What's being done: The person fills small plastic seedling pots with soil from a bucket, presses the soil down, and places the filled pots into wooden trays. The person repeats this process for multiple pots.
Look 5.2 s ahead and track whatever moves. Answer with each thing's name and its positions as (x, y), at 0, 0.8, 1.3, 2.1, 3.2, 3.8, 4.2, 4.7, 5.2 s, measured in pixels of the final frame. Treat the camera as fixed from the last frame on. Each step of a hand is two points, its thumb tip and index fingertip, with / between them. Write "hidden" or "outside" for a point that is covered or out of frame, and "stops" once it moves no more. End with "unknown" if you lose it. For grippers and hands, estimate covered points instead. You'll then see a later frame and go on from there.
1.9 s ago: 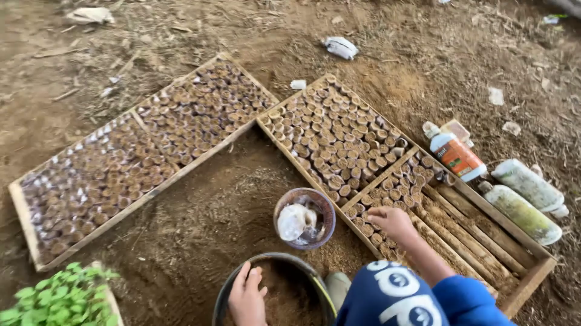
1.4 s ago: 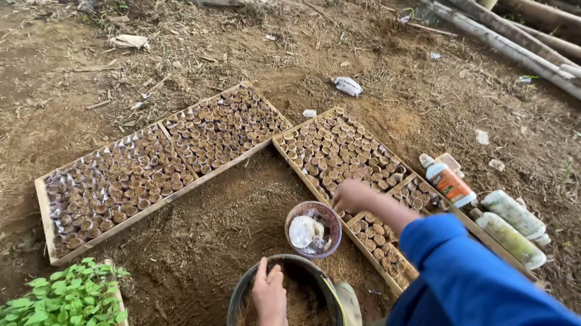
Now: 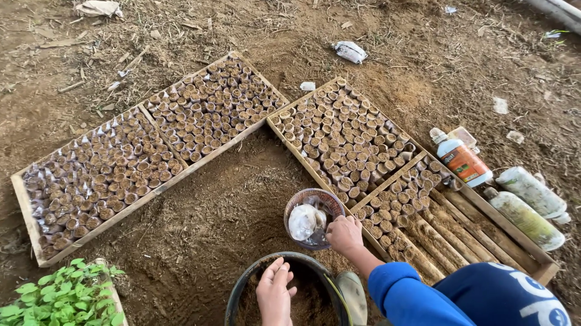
small clear plastic seedling pot: hidden (294, 293) (343, 265) outside hidden hidden hidden hidden hidden
left hand: (284, 269)/(284, 262) (288, 297)/(293, 299) (262, 280)/(277, 282) (284, 290)/(300, 301) (290, 292)/(304, 295) (290, 291)/(306, 292) (279, 290)/(294, 288) (272, 290)/(287, 288) (272, 292)/(289, 289)
right hand: (329, 234)/(331, 237) (310, 298)/(305, 297) (288, 302)/(284, 302) (304, 305)/(296, 278) (301, 300)/(307, 294) (305, 305)/(308, 273) (322, 287)/(315, 274) outside (315, 299)/(306, 293)

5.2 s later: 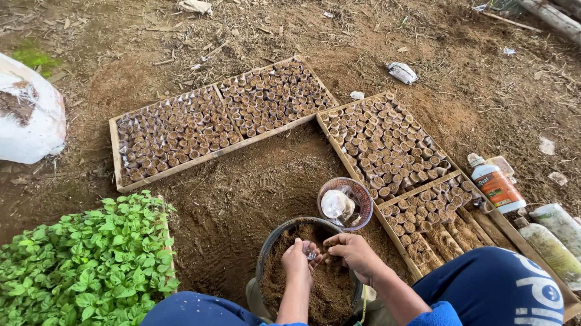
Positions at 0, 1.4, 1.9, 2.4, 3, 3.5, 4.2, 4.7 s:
right hand: (331, 250)/(324, 245) (314, 250)/(315, 235) (312, 271)/(311, 264) (326, 256)/(321, 252) (328, 254)/(312, 243) (317, 250)/(317, 234) (315, 245)/(315, 235) (313, 250)/(311, 239)

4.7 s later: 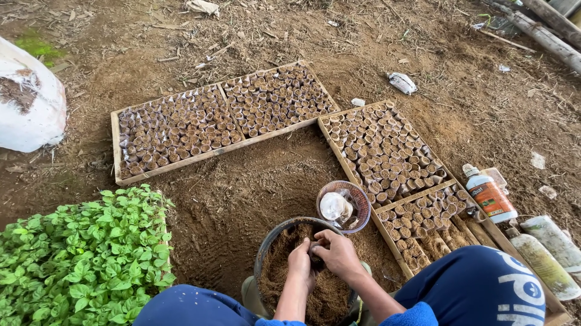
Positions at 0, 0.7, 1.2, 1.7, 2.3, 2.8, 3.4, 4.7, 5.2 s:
right hand: (315, 249)/(314, 239) (320, 260)/(320, 242) (323, 249)/(323, 245) (323, 247)/(320, 236) (324, 245)/(321, 232) (325, 245)/(323, 246) (326, 273)/(324, 270) (325, 248)/(317, 240) (321, 250)/(312, 235)

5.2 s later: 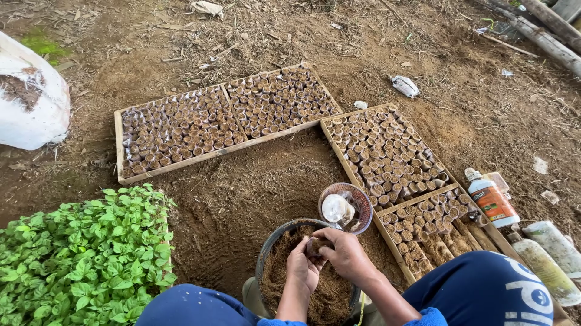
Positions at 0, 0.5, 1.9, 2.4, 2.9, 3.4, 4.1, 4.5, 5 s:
left hand: (303, 237)/(313, 240) (308, 236)/(319, 239) (304, 237)/(320, 236) (306, 235)/(323, 235) (300, 235)/(315, 231) (300, 233)/(311, 230) (305, 240)/(320, 242) (308, 240)/(323, 245) (313, 238)/(328, 242)
right hand: (321, 251)/(312, 237) (318, 247)/(319, 234) (320, 252)/(315, 249) (321, 247)/(320, 235) (330, 236)/(325, 229) (330, 292)/(326, 288) (327, 258)/(321, 254) (325, 256)/(316, 245) (325, 251)/(323, 241)

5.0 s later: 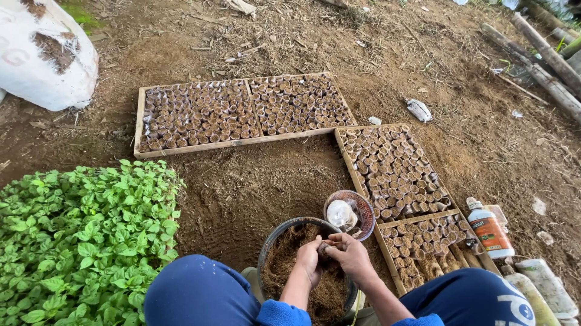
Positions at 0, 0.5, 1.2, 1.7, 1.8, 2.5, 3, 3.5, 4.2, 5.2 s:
left hand: (317, 236)/(331, 242) (315, 236)/(328, 241) (315, 236)/(331, 245) (310, 236)/(324, 242) (309, 236)/(326, 243) (303, 231)/(318, 237) (309, 234)/(325, 240) (314, 232)/(330, 242) (324, 240)/(337, 241) (327, 242)/(336, 240)
right hand: (328, 249)/(327, 239) (324, 250)/(325, 239) (329, 245)/(325, 242) (324, 255)/(329, 229) (325, 250)/(331, 230) (332, 274)/(329, 269) (338, 250)/(333, 235) (331, 250)/(330, 242) (336, 250)/(333, 239) (338, 245)/(336, 240)

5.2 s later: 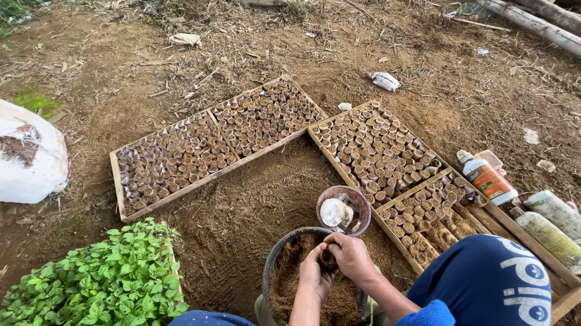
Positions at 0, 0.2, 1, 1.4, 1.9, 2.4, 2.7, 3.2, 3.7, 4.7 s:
right hand: (328, 248)/(325, 243) (325, 255)/(325, 252) (328, 253)/(321, 248) (336, 243)/(329, 236) (327, 251)/(322, 245) (326, 250)/(321, 240) (328, 250)/(322, 239) (325, 251)/(321, 238) (321, 249)/(319, 238) (318, 254)/(316, 242)

